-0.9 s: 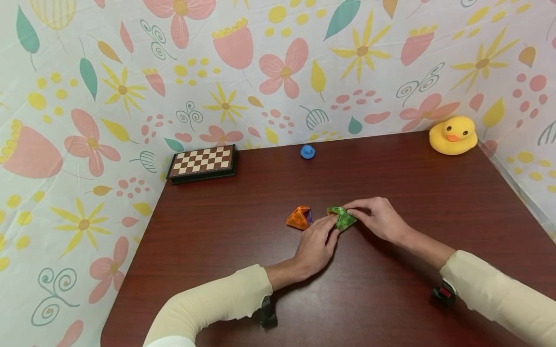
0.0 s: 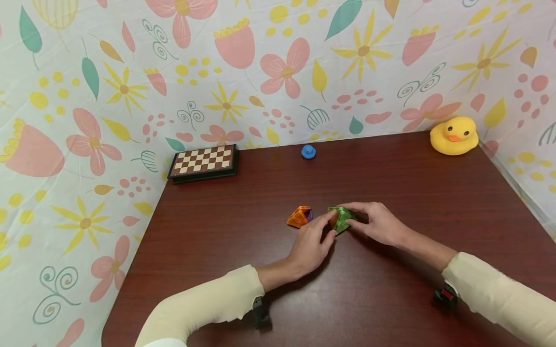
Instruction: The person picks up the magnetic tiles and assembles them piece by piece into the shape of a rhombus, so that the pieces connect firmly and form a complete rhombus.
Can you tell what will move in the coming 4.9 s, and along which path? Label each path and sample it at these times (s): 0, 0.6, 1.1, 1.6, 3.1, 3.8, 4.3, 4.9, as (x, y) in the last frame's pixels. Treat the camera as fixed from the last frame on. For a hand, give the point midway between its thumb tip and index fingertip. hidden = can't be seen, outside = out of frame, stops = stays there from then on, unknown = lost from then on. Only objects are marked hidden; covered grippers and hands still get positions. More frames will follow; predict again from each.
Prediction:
orange and purple magnetic tile pyramid: (300, 217) (300, 217) (300, 217) (302, 218) (308, 222) stops
left hand: (345, 221) (324, 208) (310, 208) (311, 218) (318, 220) stops

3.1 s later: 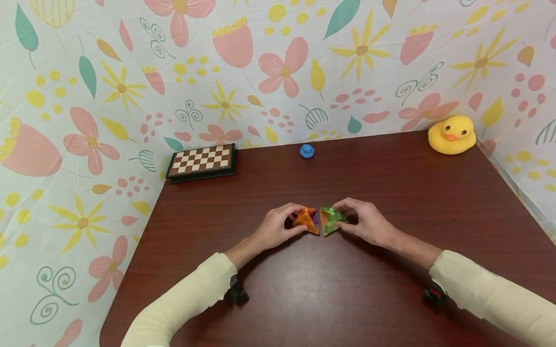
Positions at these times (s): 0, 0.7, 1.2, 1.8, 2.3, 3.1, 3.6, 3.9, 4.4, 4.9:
right hand: (343, 219) (347, 219) (348, 220) (348, 220) (347, 219) (344, 217) (338, 216) (332, 220) (330, 219) (327, 218)

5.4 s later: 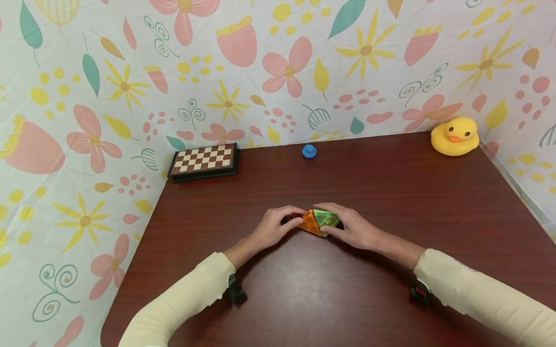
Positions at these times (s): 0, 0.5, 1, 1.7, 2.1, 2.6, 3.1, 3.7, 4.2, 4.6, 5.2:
right hand: (327, 217) (327, 218) (327, 218) (326, 218) (327, 218) (326, 218) (327, 217) (342, 215) (347, 216) (348, 215) (353, 214)

